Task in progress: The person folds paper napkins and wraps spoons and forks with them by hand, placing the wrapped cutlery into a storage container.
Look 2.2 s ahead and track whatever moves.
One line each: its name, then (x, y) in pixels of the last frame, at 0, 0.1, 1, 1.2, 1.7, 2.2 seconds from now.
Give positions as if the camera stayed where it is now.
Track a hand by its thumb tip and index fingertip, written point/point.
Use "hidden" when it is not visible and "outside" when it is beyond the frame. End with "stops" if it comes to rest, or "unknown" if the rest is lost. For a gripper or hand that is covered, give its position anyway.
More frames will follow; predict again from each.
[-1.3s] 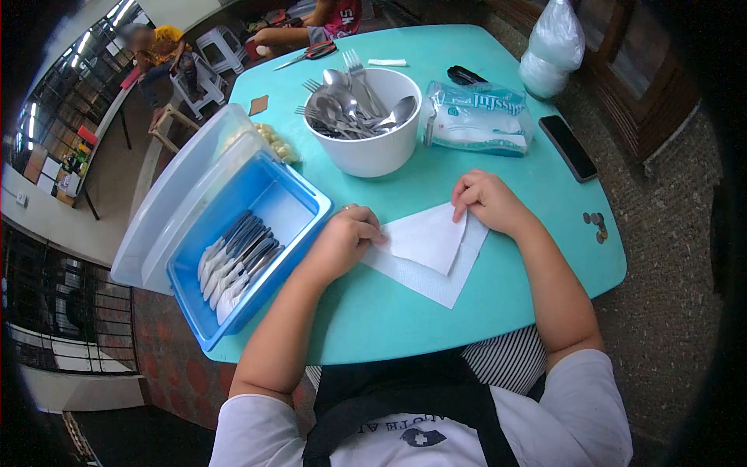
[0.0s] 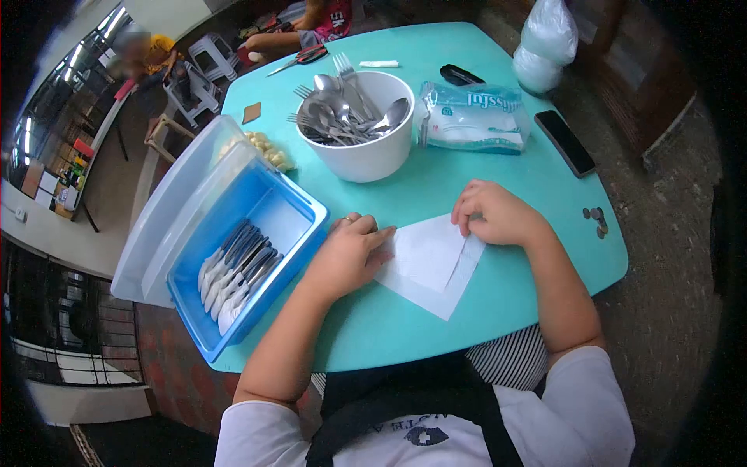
white paper napkin: (430, 262) (430, 261) (418, 262) (410, 255) (435, 266) (435, 266)
left hand: (386, 255)/(393, 231) (386, 257)/(393, 233) (451, 263)/(462, 222) (473, 265)/(454, 221) (382, 278)/(346, 247) (397, 276)/(358, 245)
right hand: (478, 226)/(469, 233) (473, 228)/(463, 229) (467, 245)/(477, 209) (473, 245)/(479, 210) (472, 239)/(468, 214) unknown

